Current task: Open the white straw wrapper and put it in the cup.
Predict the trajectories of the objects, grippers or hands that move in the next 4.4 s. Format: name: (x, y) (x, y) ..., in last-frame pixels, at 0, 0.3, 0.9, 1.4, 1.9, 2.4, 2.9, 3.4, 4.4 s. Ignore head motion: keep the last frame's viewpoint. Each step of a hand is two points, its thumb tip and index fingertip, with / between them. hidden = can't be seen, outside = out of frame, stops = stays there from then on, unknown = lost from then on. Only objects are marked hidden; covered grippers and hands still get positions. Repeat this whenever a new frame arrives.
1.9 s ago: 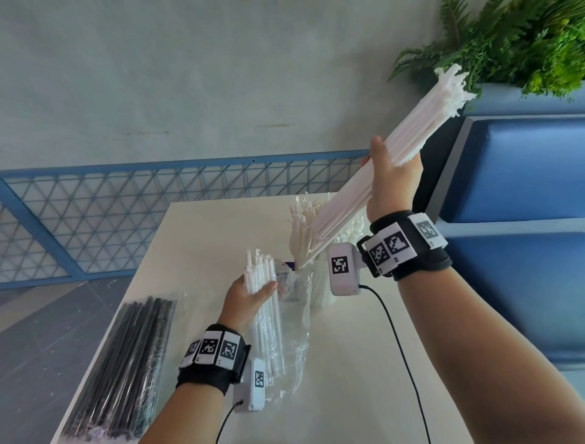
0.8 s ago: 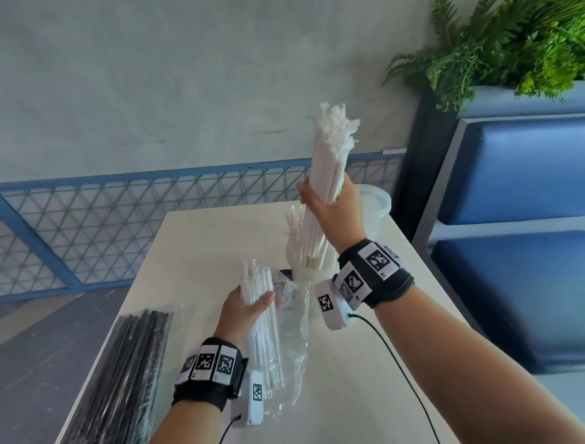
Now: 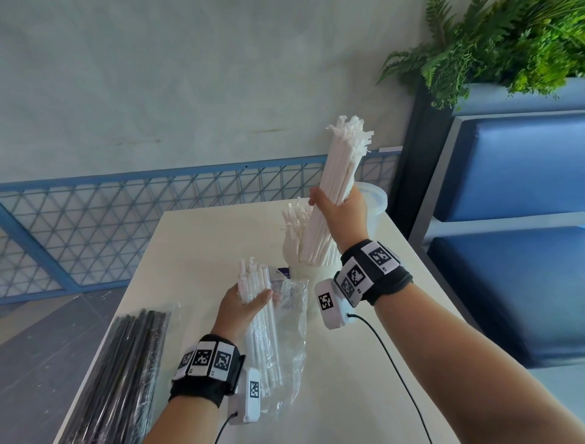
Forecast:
large bundle of white straws: (335, 190) (318, 201) (311, 240) (303, 240) (337, 238) stops
small bundle of white straws: (261, 320) (262, 320) (266, 312) (267, 309) (265, 310) (278, 312) (288, 300) (301, 262) (304, 215)
clear plastic wrapper of white straws: (282, 343) (285, 340) (287, 332) (288, 329) (284, 335) (282, 360) (279, 363) (283, 357) (277, 331)
left hand: (272, 288)/(271, 291) (273, 289)/(273, 289) (275, 284)/(273, 278) (278, 284)/(271, 278) (280, 293)/(260, 270) (303, 333)/(275, 265) (306, 308)/(283, 266) (307, 310)/(292, 281) (257, 276)/(269, 288)
right hand: (313, 188)/(318, 193) (297, 206)/(309, 203) (308, 213)/(302, 206) (292, 219)/(289, 203) (287, 259)/(286, 256) (269, 313)/(270, 296) (273, 273)/(273, 286) (284, 243)/(292, 251) (285, 221)/(291, 225)

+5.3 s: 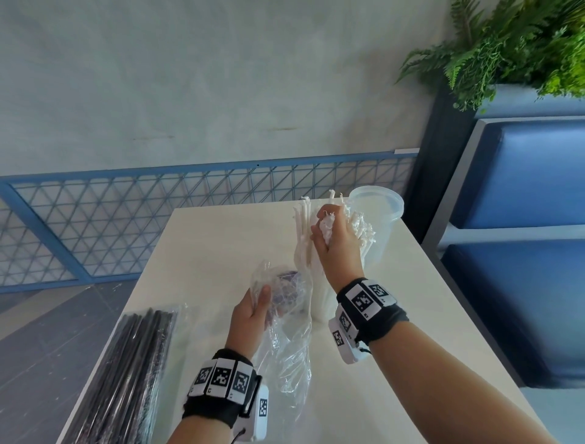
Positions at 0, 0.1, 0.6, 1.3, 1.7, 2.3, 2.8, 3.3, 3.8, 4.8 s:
large bundle of white straws: (358, 240) (358, 240) (358, 240) (358, 240) (358, 240) (358, 240) (358, 240) (358, 240) (332, 241) (313, 239)
clear plastic wrapper of white straws: (286, 339) (285, 336) (270, 302) (321, 336) (338, 334) (349, 356) (355, 361) (337, 370) stops
left hand: (265, 286)/(275, 295) (264, 285)/(274, 296) (215, 291)/(239, 276) (286, 303)/(274, 313) (289, 349)/(287, 314) (336, 359)/(319, 316) (356, 409)/(330, 350) (330, 329)/(303, 295) (327, 278)/(308, 227) (321, 257)/(299, 221)
right hand: (315, 226)/(318, 213) (308, 232)/(314, 206) (341, 324)/(341, 321) (368, 339)/(367, 320) (382, 335)/(389, 297) (369, 379)/(379, 334) (386, 403)/(397, 333) (368, 359)/(390, 294) (331, 263)/(361, 206) (310, 273)/(321, 223)

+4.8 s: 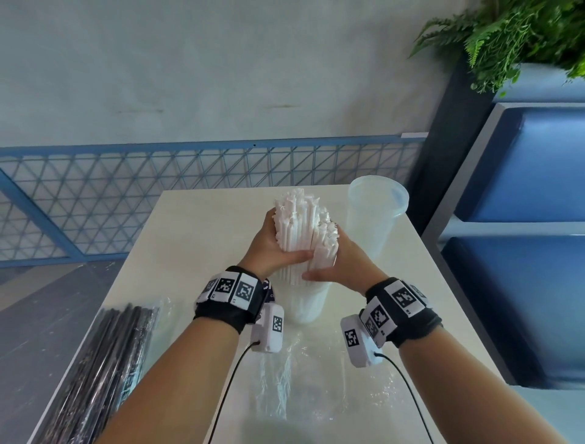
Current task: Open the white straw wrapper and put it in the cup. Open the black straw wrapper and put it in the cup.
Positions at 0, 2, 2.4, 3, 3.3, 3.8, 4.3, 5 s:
large bundle of white straws: (305, 240) (304, 253) stops
translucent plastic cup: (375, 214) (375, 214) hidden hidden hidden (393, 262) stops
plastic pack of black straws: (99, 371) (99, 371) (99, 371) (99, 371) (99, 371) (99, 371) (126, 367) (191, 320)

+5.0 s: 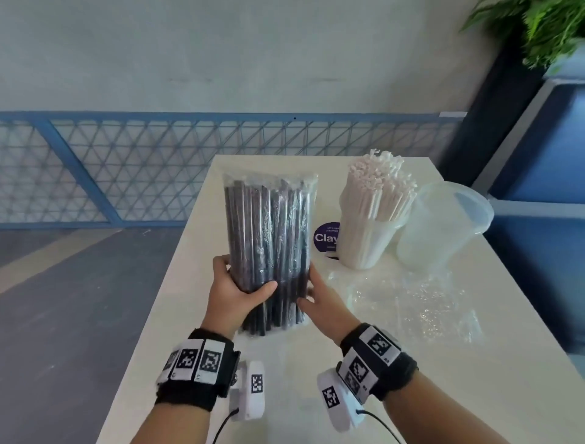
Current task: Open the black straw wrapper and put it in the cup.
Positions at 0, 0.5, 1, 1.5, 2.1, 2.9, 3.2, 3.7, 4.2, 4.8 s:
plastic pack of black straws: (269, 254) (385, 249) (445, 269) (397, 274) (387, 270) (391, 270) (393, 274) (390, 279) (386, 281) (383, 276)
left hand: (279, 288)/(244, 261) (375, 299)/(373, 238) (483, 289)/(457, 238) (435, 284)/(396, 241) (418, 270)/(394, 225) (421, 275)/(395, 233) (424, 286)/(395, 241) (431, 284)/(395, 223) (423, 284)/(397, 235) (428, 275)/(388, 239)
right hand: (294, 298)/(294, 255) (407, 293)/(387, 242) (485, 266)/(468, 246) (447, 271)/(453, 234) (443, 225)/(441, 223) (448, 204)/(437, 195) (440, 208)/(425, 204) (422, 254)/(402, 233) (411, 249)/(393, 228) (427, 189)/(419, 166)

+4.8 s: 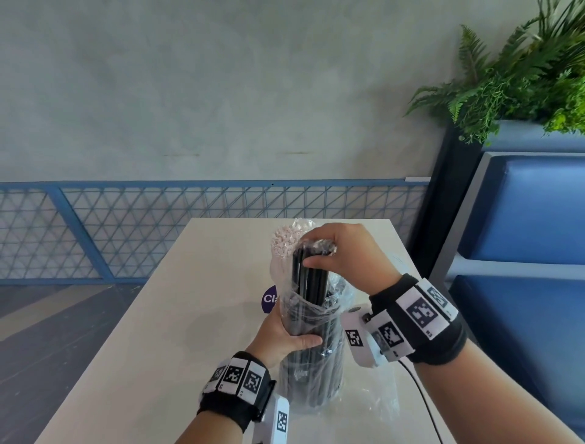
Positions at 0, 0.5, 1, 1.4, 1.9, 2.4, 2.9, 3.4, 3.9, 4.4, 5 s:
bundle of black straws: (314, 276) (306, 271) (318, 257) (312, 262) (316, 249) (318, 241) (335, 229) (330, 229) (342, 218) (343, 204) (396, 175)
left hand: (325, 340)/(305, 303) (323, 326)/(301, 276) (324, 312)/(297, 269) (327, 304)/(308, 263) (324, 304)/(309, 265) (324, 305)/(312, 261) (323, 302)/(307, 266) (332, 305)/(315, 271) (334, 307)/(314, 272) (317, 302)/(306, 269) (299, 286)/(291, 272)
right hand: (302, 259)/(299, 238) (281, 277)/(302, 254) (296, 239)/(311, 240) (290, 264)/(299, 253) (297, 269)/(294, 253) (304, 270)/(292, 242) (311, 231)/(316, 224) (305, 244)/(313, 238) (319, 217)/(328, 211) (320, 198)/(328, 195) (377, 166)/(386, 164)

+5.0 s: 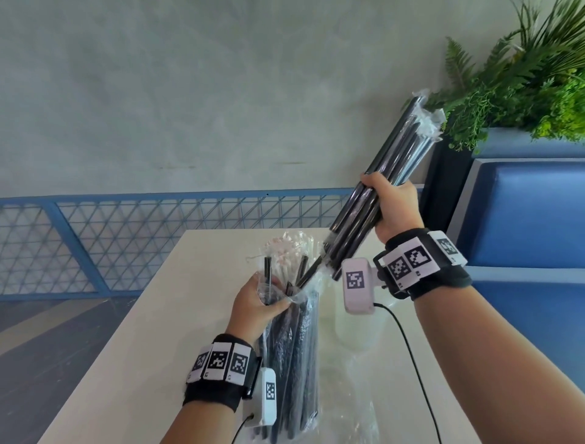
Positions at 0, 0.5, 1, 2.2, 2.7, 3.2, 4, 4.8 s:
plastic pack of black straws: (292, 352) (301, 346) (309, 341) (311, 343) (313, 354) (312, 354) (312, 358) (304, 355)
bundle of black straws: (379, 188) (419, 170) (368, 249) (362, 281) stops
bundle of black straws: hidden hidden hidden hidden hidden hidden (337, 320) (338, 294)
left hand: (289, 299)/(279, 286) (304, 297)/(290, 273) (314, 295)/(298, 275) (326, 352)/(303, 300) (325, 380)/(309, 333) (319, 347)/(302, 297) (320, 331)/(306, 297) (314, 322)/(298, 286)
right hand: (361, 178)/(370, 177) (393, 173)/(408, 165) (344, 255)/(361, 243) (298, 351)/(328, 297) (295, 386)/(325, 331) (297, 385)/(326, 328) (316, 323)/(333, 300) (326, 271)/(339, 256)

